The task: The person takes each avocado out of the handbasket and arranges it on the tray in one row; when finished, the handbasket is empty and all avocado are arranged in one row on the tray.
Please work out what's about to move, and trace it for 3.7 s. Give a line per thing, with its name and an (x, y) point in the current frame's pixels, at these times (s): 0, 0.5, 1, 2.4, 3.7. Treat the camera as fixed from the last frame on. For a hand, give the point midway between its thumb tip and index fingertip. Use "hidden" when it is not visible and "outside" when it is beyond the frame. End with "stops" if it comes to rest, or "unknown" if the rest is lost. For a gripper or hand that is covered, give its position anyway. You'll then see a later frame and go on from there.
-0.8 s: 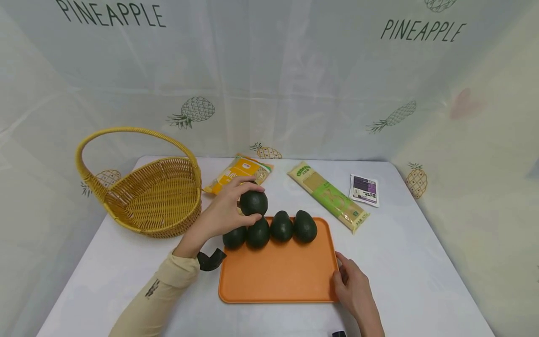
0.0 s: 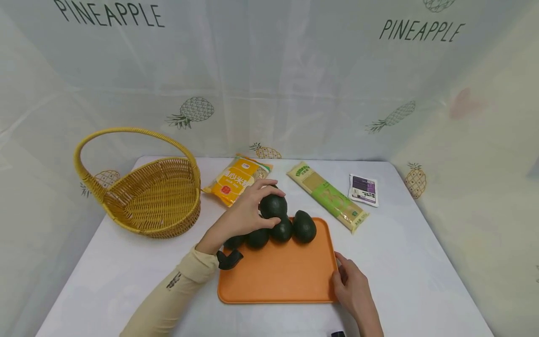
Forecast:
dark green avocado: (273, 207) (286, 211) (305, 214) (331, 225) (328, 225)
left hand: (283, 211) (296, 214) (316, 218) (343, 232) (342, 227)

